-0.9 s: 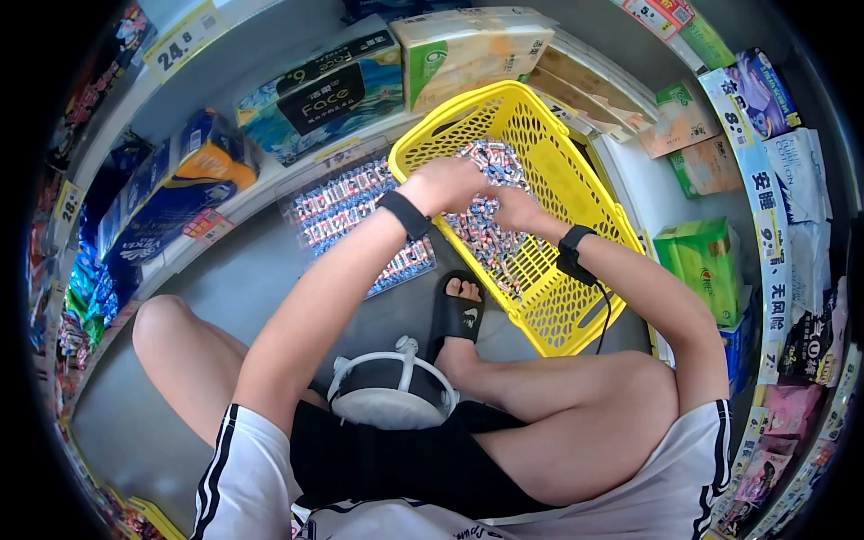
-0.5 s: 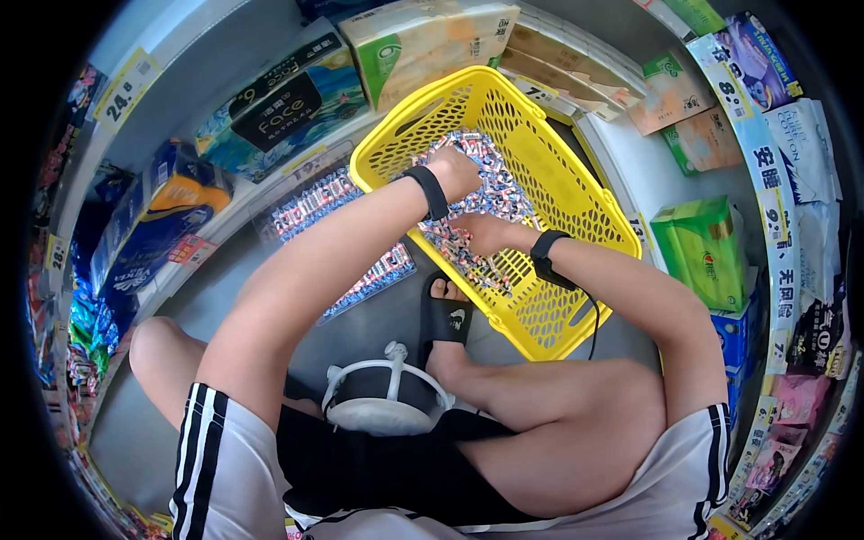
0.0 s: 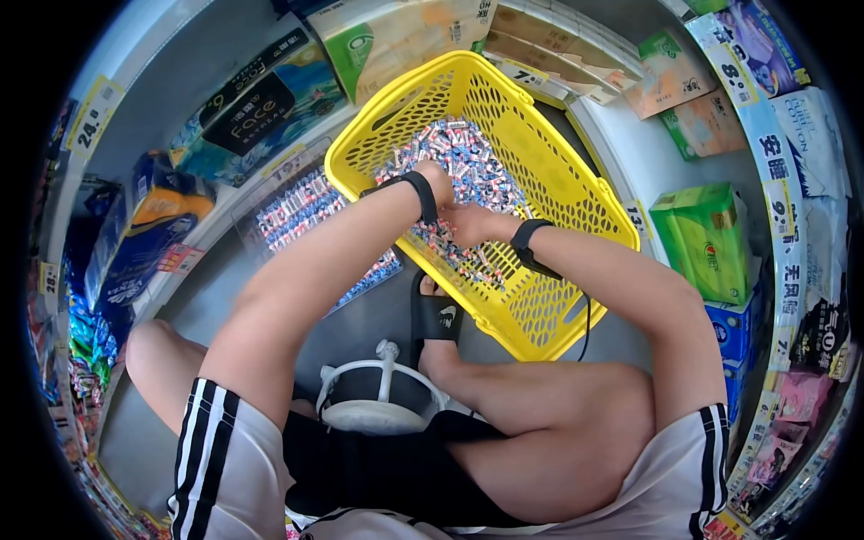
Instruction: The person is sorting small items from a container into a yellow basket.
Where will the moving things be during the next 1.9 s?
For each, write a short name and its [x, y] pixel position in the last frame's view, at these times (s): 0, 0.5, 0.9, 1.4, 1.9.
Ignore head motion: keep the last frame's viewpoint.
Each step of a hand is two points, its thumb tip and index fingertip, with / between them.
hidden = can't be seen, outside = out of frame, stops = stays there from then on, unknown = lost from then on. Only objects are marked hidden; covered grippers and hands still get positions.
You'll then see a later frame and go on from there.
handful of small wrapped candies: [450, 225] [447, 227] [446, 228] [451, 227] [462, 207]
left hand: [430, 210]/[434, 202] [439, 211]/[439, 201] [436, 209]/[435, 202] [439, 211]/[441, 203] [448, 196]/[453, 190]
right hand: [450, 234]/[431, 207] [453, 236]/[435, 211] [450, 230]/[446, 224] [454, 233]/[440, 218] [456, 213]/[448, 197]

